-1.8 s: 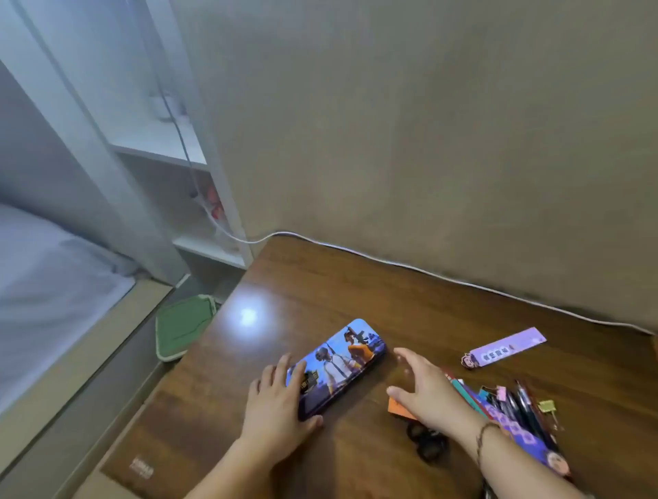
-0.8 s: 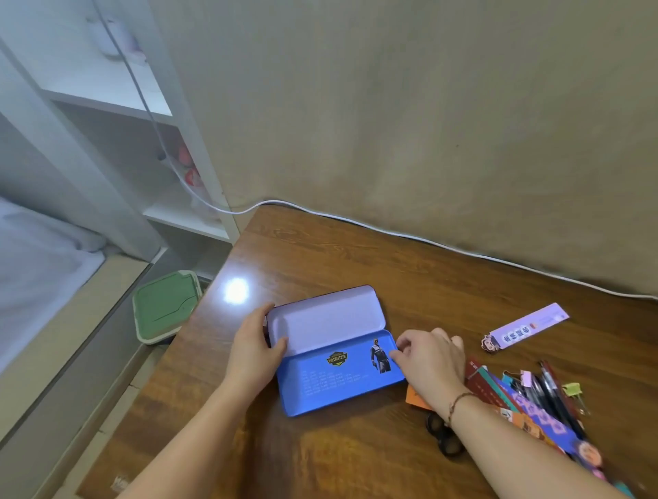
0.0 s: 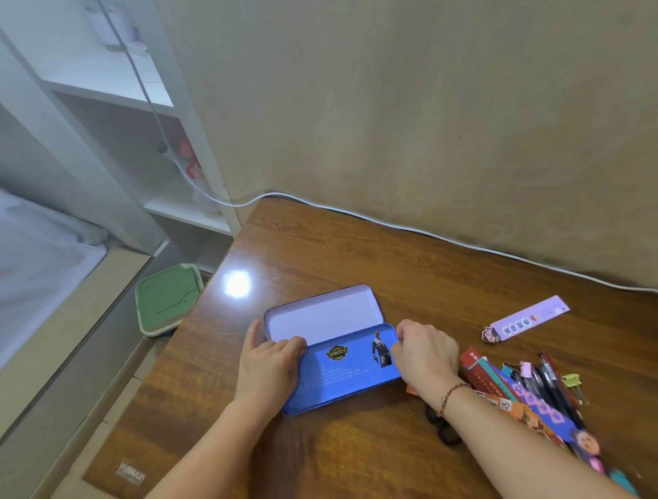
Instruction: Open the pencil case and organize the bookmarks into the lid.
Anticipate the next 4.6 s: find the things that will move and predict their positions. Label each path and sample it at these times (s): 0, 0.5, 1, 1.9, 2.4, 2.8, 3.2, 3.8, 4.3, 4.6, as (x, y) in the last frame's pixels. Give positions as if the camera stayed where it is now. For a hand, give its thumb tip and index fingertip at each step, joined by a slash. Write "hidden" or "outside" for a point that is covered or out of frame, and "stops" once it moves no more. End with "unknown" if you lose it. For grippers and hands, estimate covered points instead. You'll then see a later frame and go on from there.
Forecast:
blue inner tray: (341, 367) (360, 427) (365, 458) outside stops
orange bookmark: (499, 404) (499, 404) (499, 404) (514, 458) (525, 467) (543, 464) (514, 451) outside outside hidden
dark red bookmark: (491, 389) (491, 389) (491, 389) (491, 389) (532, 439) (537, 429) (594, 417) outside (575, 484) (543, 491)
left hand: (292, 345)/(292, 355) (313, 393)/(313, 393) (343, 412)/(342, 405) (466, 387)/(474, 361) (472, 402)/(465, 386) (481, 394)/(480, 408) (478, 396)/(496, 386) (555, 470)/(585, 496) outside outside
right hand: (398, 334)/(397, 337) (426, 377)/(421, 379) (404, 414)/(404, 401) (558, 455)/(566, 441) (546, 476)/(562, 449) (547, 462)/(571, 462) (617, 453)/(615, 450) outside outside outside/(625, 485)

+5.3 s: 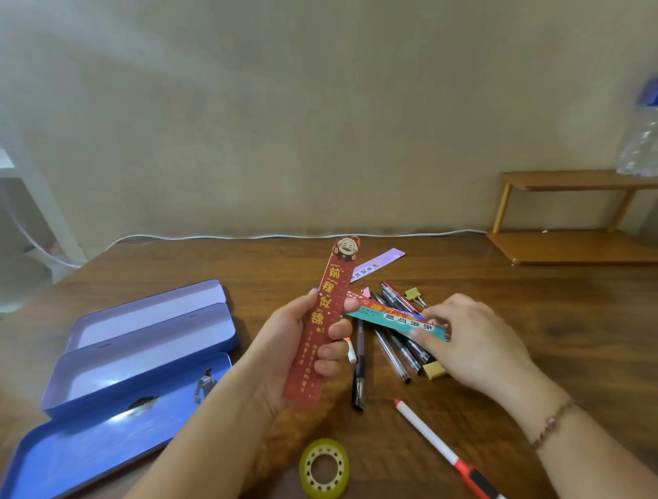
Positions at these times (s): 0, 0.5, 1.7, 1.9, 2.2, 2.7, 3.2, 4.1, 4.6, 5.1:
dark red bookmark: (323, 321) (320, 316) (310, 424) (308, 447) (308, 439) (309, 416) (322, 444) hidden hidden hidden
teal bookmark: (403, 323) (408, 321) (370, 372) (370, 372) (373, 353) (342, 330) (364, 356) (393, 346) hidden hidden
bright red bookmark: (382, 309) (382, 309) (382, 309) (382, 309) (382, 309) (402, 312) (434, 318) (411, 308) (405, 324) (387, 365)
right hand: (407, 324)/(417, 305) (447, 323)/(454, 306) (423, 289)/(419, 292) (427, 286)/(422, 292) (450, 264)/(423, 264) (431, 325)/(444, 330) (504, 243)/(494, 247) (476, 263)/(459, 274) (440, 276)/(442, 280) (433, 279)/(431, 286)

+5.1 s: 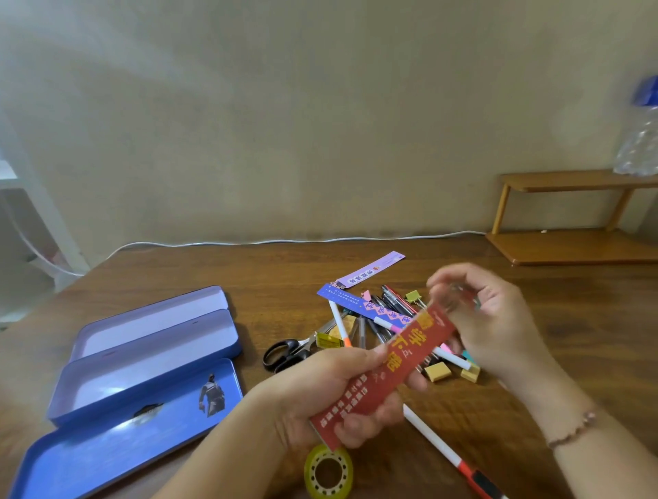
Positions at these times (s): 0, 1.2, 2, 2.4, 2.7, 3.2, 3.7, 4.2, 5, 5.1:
bright red bookmark: (389, 368) (361, 345) hidden hidden hidden hidden hidden hidden hidden hidden
indigo bookmark with pink diamonds: (375, 312) (541, 253) (373, 367) (380, 377) (383, 378) (398, 331) (409, 346) (331, 298) (304, 297) (303, 297)
lilac bookmark: (367, 271) (367, 271) (367, 271) (367, 271) (367, 271) (367, 271) (367, 271) (375, 264) (356, 280) (356, 281)
left hand: (389, 346)/(423, 386) (358, 320)/(390, 363) (376, 331)/(397, 364) (388, 341)/(415, 383) (389, 353)/(425, 394) (345, 296)/(370, 318) (385, 345)/(401, 340) (320, 298)/(355, 308) (289, 294)/(327, 297) (289, 294)/(327, 298)
right hand: (432, 283)/(431, 289) outside/(650, 272) (433, 291)/(436, 287) (410, 312)/(426, 306) (410, 309)/(418, 312) (443, 296)/(443, 298) (465, 269)/(455, 287) (383, 252)/(372, 256) (363, 280)/(344, 281) (360, 278)/(343, 278)

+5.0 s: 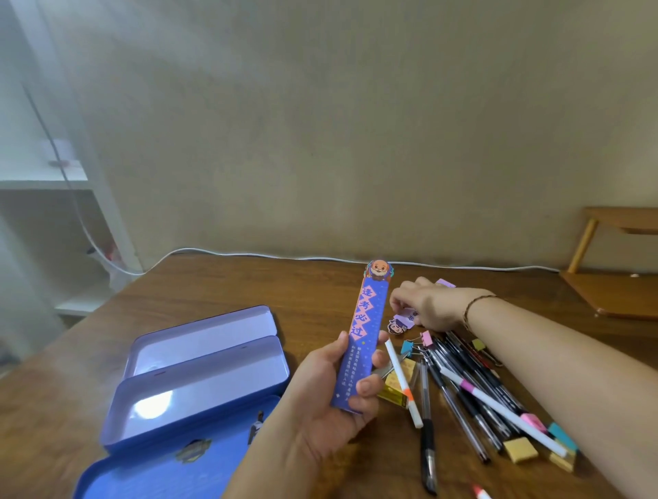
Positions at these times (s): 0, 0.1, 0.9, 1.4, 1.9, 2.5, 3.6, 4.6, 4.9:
indigo bookmark with pink diamonds: (362, 335) (360, 335) (438, 413) (403, 473) (397, 478) (386, 473) hidden hidden hidden
lilac bookmark: (411, 314) (412, 316) (491, 367) (471, 396) (463, 404) (476, 423) (502, 424) (471, 352) (470, 318)
left hand: (349, 335)/(391, 343) (349, 335)/(390, 343) (435, 383)/(472, 418) (439, 387)/(478, 420) (450, 399)/(482, 429) (443, 386)/(487, 437) (456, 408)/(495, 461) (411, 354)/(438, 360) (408, 343)/(437, 346)
right hand: (420, 316)/(399, 315) (418, 314)/(399, 312) (519, 333)/(566, 282) (494, 358)/(555, 299) (483, 374)/(516, 315) (507, 362)/(511, 349) (558, 349)/(556, 375) (578, 340)/(562, 338) (465, 368)/(454, 377)

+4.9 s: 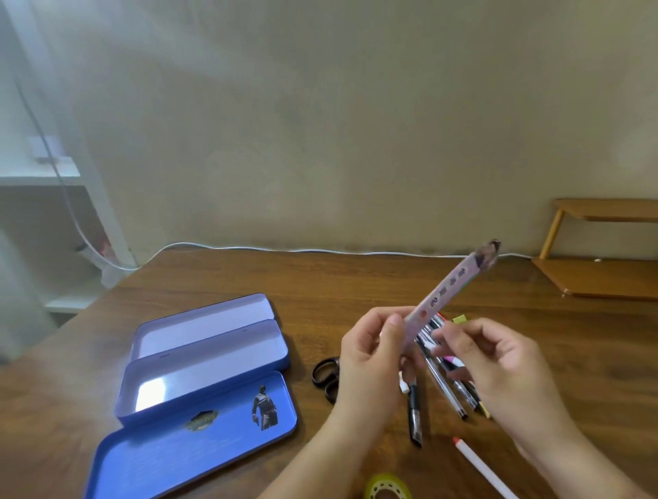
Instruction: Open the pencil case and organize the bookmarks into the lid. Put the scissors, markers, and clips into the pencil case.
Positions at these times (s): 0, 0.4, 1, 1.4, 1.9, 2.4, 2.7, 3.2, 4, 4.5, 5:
lilac bookmark: (447, 288) (379, 225) (202, 362) (208, 359) (223, 358) (237, 361) stops
black-handled scissors: (331, 377) (331, 377) hidden hidden hidden (360, 364) (354, 363) (287, 358) (182, 384) (190, 384) (202, 385)
left hand: (395, 314)/(420, 315) (347, 288)/(356, 279) (166, 373)/(166, 351) (166, 377)/(163, 374) (177, 377)/(174, 359) (374, 381)/(370, 338) (366, 378)/(366, 339) (291, 374)/(290, 335) (173, 418)/(174, 351) (183, 415)/(184, 350) (366, 376)/(356, 367)
right hand: (443, 329)/(434, 340) (352, 269)/(360, 254) (224, 347)/(212, 347) (226, 353)/(228, 335) (277, 321)/(283, 309) (426, 389)/(424, 377) (407, 399)/(405, 379) (327, 343)/(310, 329) (206, 365)/(187, 367) (321, 314)/(305, 309) (410, 363)/(392, 344)

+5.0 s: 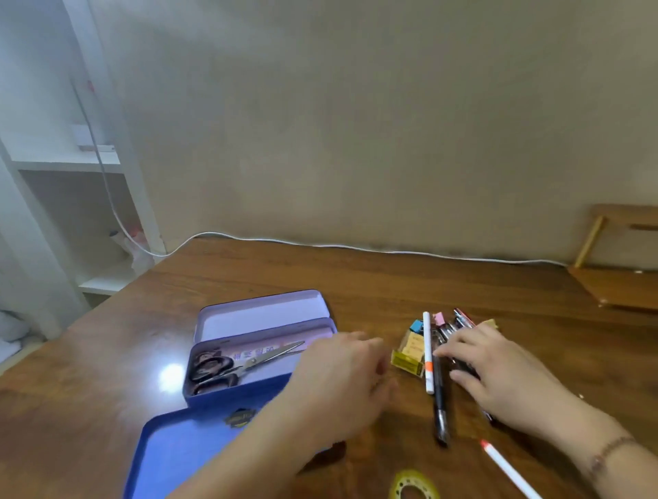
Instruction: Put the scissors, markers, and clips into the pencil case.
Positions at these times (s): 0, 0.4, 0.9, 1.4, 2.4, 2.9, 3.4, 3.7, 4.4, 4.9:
white marker with red cap: (514, 474) (514, 474) (536, 492) (290, 309) (232, 345) (230, 345) (202, 348) stops
white marker with orange band: (428, 352) (436, 343) (410, 391) (410, 391) (410, 391) (393, 373) (262, 342) (255, 345) (269, 341) (267, 342)
white marker with pink band: hidden hidden (495, 360) (495, 360) (495, 360) (495, 360) (495, 360) (495, 360) (495, 360) (525, 384)
left hand: (397, 372)/(386, 363) (443, 376)/(420, 367) (371, 363)/(355, 362) (211, 338)/(213, 334) (215, 344)/(215, 340) (238, 353)/(239, 352) (218, 346)/(226, 344) (227, 349)/(230, 349) (234, 354)/(241, 360) (243, 359)/(254, 353)
right hand: (439, 363)/(420, 343) (477, 349)/(478, 347) (492, 473)/(478, 440) (306, 301)/(311, 296) (360, 318)/(353, 314) (392, 392)/(389, 380) (275, 331)/(270, 332) (259, 335)/(263, 330) (302, 315)/(294, 310) (455, 356)/(472, 365)

